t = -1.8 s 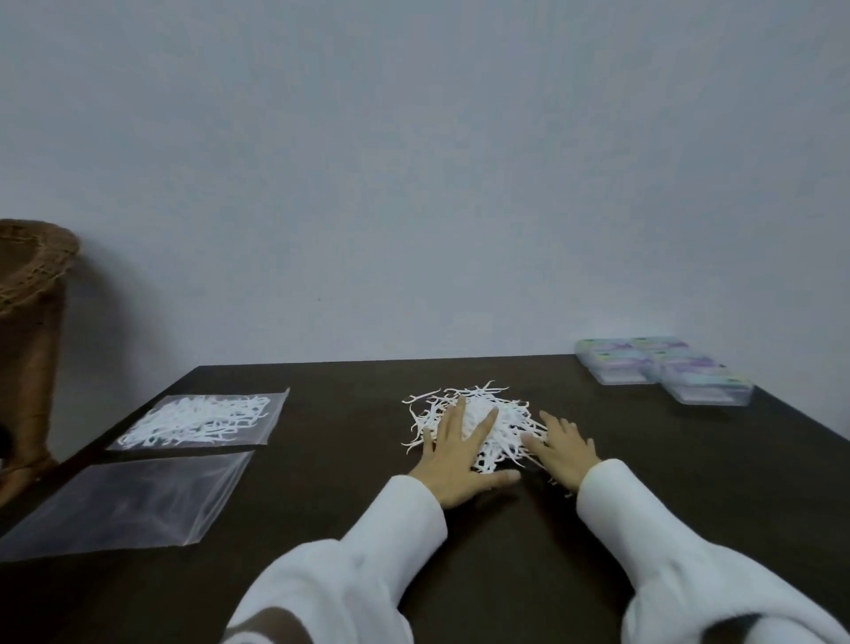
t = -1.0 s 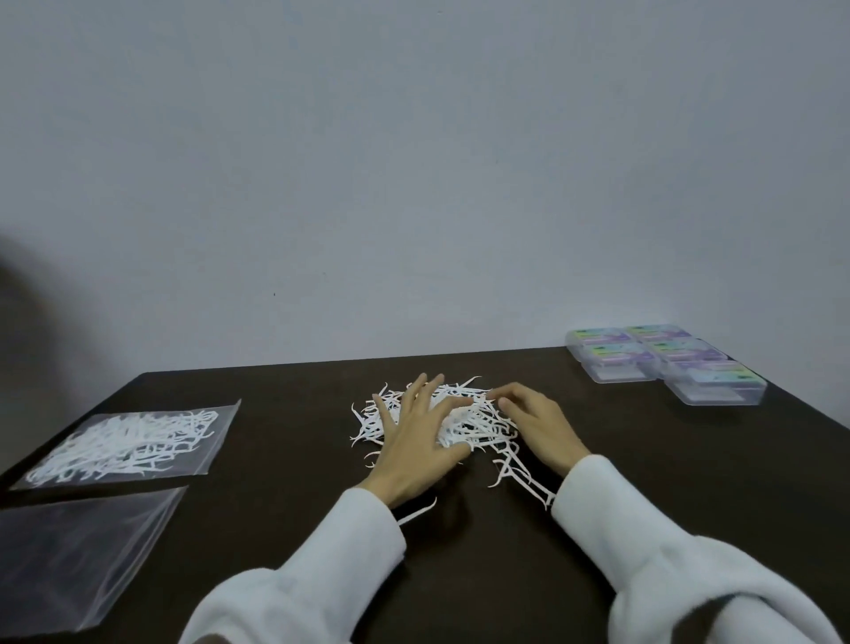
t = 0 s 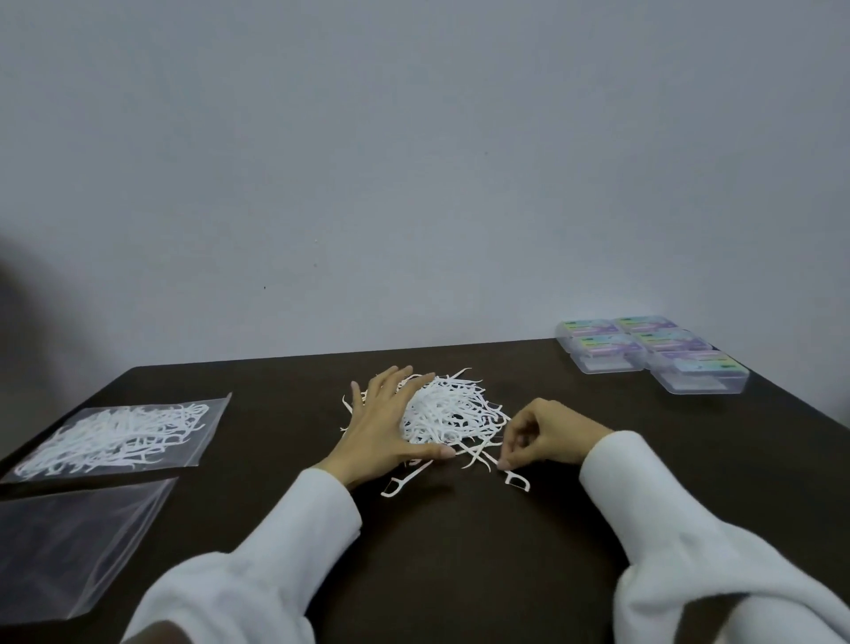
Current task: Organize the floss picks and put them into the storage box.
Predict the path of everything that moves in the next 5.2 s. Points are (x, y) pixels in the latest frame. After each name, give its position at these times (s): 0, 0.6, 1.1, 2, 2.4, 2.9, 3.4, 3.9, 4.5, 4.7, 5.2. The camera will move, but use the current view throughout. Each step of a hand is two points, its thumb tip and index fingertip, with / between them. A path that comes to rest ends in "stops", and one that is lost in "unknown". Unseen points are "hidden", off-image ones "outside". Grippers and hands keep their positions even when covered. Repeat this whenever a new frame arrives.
pile of white floss picks: (433, 414) (413, 413) (413, 413) (413, 413) (413, 413) (413, 413) (413, 413) (413, 413) (412, 425) (407, 420) (414, 430)
clear hinged storage box: (607, 353) (607, 353) (579, 371) (595, 377) (591, 374) (577, 391) (584, 415) (585, 423) stops
left hand: (457, 453)/(438, 370) (531, 384)/(543, 370) (533, 384)/(543, 366) (573, 388)/(575, 362) (570, 377)/(571, 352) (528, 354)/(546, 324) (520, 435)/(537, 400) (487, 446)/(503, 437) (373, 431)/(395, 393) (384, 438)/(400, 400) (389, 396)/(397, 386)
right hand: (494, 470)/(502, 463) (596, 382)/(596, 346) (572, 386)/(576, 347) (570, 396)/(582, 350) (569, 389)/(594, 356) (577, 431)/(589, 367) (588, 462)/(593, 403) (573, 433)/(583, 417) (428, 439)/(421, 398) (415, 428)/(413, 395) (439, 395)/(441, 386)

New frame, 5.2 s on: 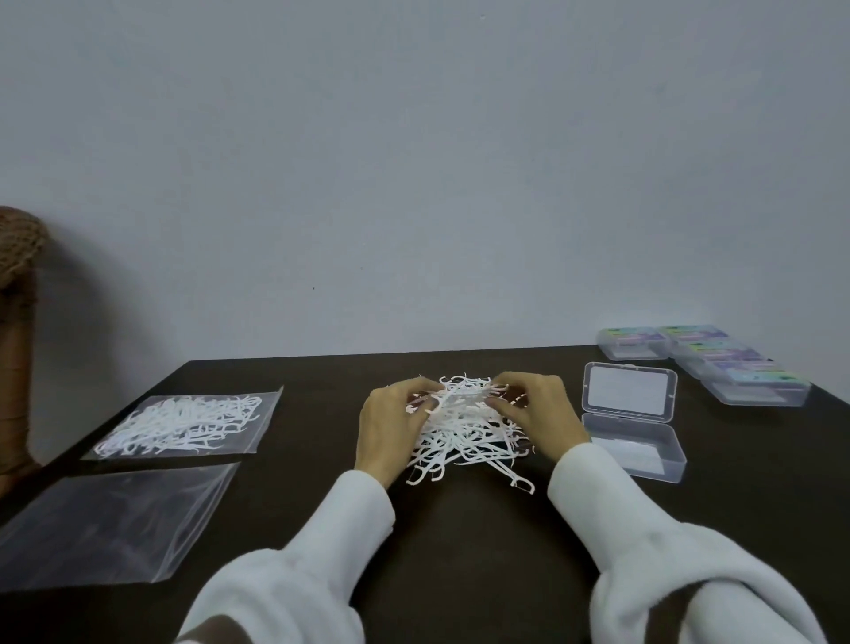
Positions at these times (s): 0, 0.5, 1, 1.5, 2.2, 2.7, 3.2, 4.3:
small bunch of white floss picks: (428, 397) (443, 370) (516, 364) (600, 388) (615, 442) hidden hidden hidden
small bunch of white floss picks: (489, 389) (523, 369) (587, 371) (635, 422) (639, 446) hidden hidden hidden
left hand: (436, 395)/(443, 385) (448, 369)/(446, 365) (516, 374)/(516, 365) (596, 392)/(597, 382) (588, 428)/(615, 409) (596, 429)/(629, 412) (524, 416)/(551, 409) (429, 427)/(429, 420)
right hand: (485, 395)/(486, 387) (528, 381)/(534, 374) (598, 376)/(610, 364) (653, 424)/(649, 411) (649, 436)/(645, 425) (645, 438)/(636, 426) (585, 424)/(571, 423) (479, 415)/(471, 407)

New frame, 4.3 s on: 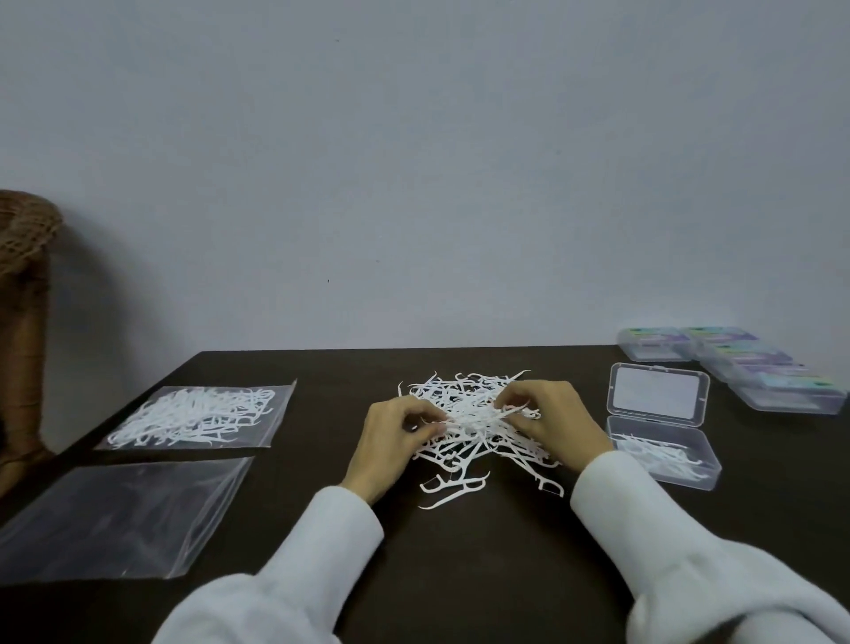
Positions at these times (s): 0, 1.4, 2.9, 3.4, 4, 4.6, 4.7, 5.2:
tangled bunch of white floss picks: (449, 424) (615, 376) (633, 375) (679, 396) (664, 414) (660, 454) hidden hidden
small bunch of white floss picks: (502, 413) (659, 426) (661, 453) hidden hidden hidden hidden hidden
left hand: (448, 426)/(448, 419) (610, 379)/(611, 371) (621, 377)/(622, 371) (663, 404)/(666, 393) (618, 397)/(640, 375) (619, 423)/(659, 407) (622, 419)/(653, 406) (627, 419)/(632, 405)
right hand: (500, 415)/(491, 406) (653, 404)/(653, 392) (684, 391)/(684, 378) (686, 405)/(689, 378) (694, 403)/(693, 393) (676, 437)/(664, 422) (675, 436)/(665, 419) (666, 439)/(652, 428)

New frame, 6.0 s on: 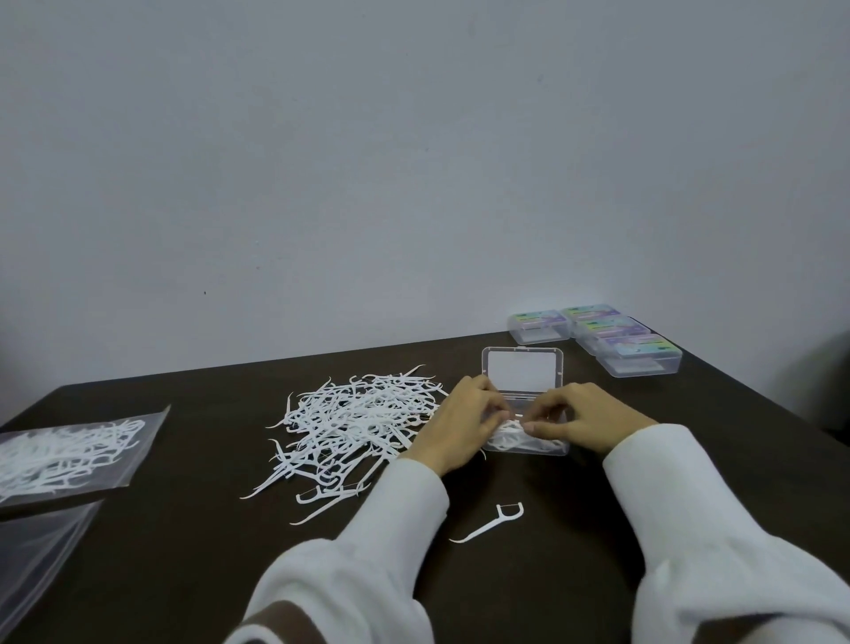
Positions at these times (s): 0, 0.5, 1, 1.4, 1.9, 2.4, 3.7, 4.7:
left hand: (509, 407)/(510, 408) (510, 404)/(508, 409) (509, 416)/(513, 412) (489, 413)/(513, 411) (482, 415)/(510, 429) (477, 408)/(511, 414) (341, 497)/(336, 410) (328, 444)/(329, 424)
right hand: (518, 424)/(517, 421) (529, 427)/(521, 424) (517, 412)/(524, 433) (531, 418)/(520, 418) (533, 417)/(522, 425) (517, 421)/(519, 425) (401, 468)/(396, 427) (413, 415)/(402, 406)

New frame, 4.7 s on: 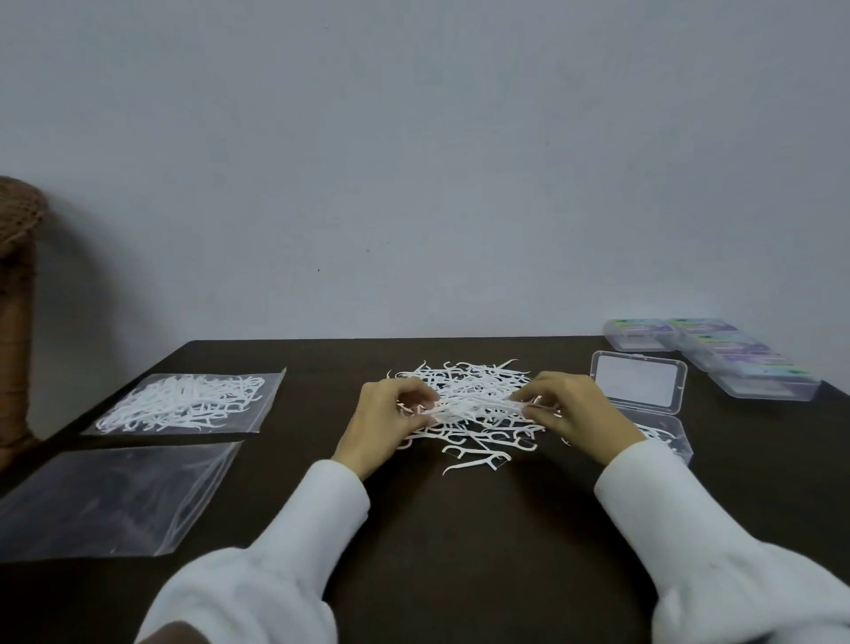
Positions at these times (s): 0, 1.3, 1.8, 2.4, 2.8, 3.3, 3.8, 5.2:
small bunch of white floss picks: (465, 406) (590, 386) (629, 393) (636, 425) (641, 399) (646, 377) (636, 382) (598, 382)
left hand: (435, 422)/(438, 403) (575, 377)/(574, 371) (628, 399)/(626, 389) (623, 413)/(628, 399) (623, 419)/(622, 406) (632, 393)/(634, 400) (636, 403)/(618, 381) (589, 359)/(594, 363)
right hand: (519, 406)/(506, 396) (643, 428)/(629, 417) (681, 410)/(664, 406) (649, 434)/(655, 424) (663, 404)/(656, 399) (677, 377)/(673, 367) (650, 401)/(648, 391) (643, 413)/(634, 416)

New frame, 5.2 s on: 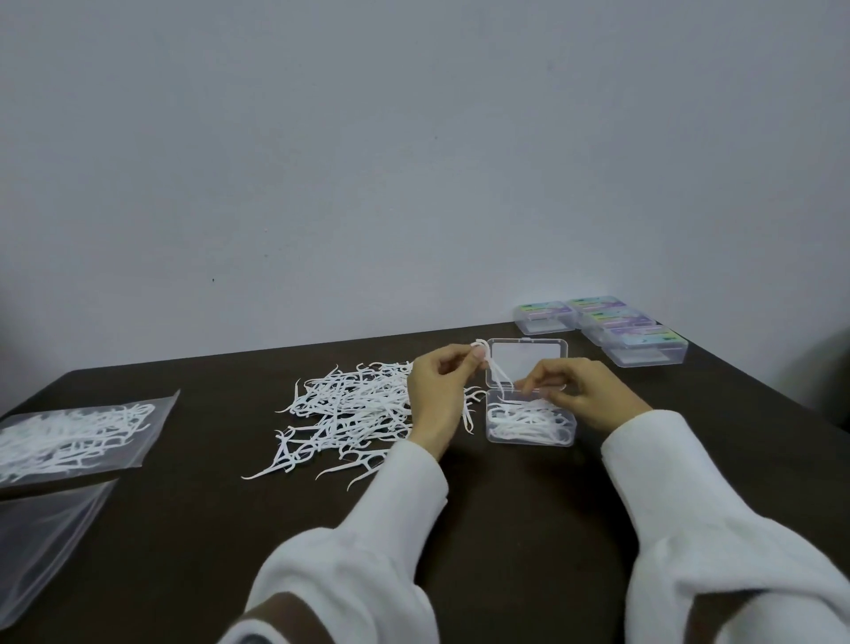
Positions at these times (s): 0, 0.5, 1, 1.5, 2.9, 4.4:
small bunch of white floss picks: (494, 368) (535, 414) hidden hidden hidden hidden
few white floss picks: hidden hidden hidden hidden (333, 413) (489, 355)
few white floss picks: hidden hidden hidden hidden (398, 384) (554, 395)
left hand: (482, 347)/(487, 350) (532, 383)/(527, 371) (534, 395)/(522, 392) (493, 392)/(506, 383) (336, 411)/(341, 398) (478, 356)/(478, 346)
right hand: (537, 393)/(525, 397) (553, 399)/(548, 393) (534, 391)/(531, 392) (523, 391)/(516, 390) (397, 389)/(397, 379) (551, 401)/(541, 386)

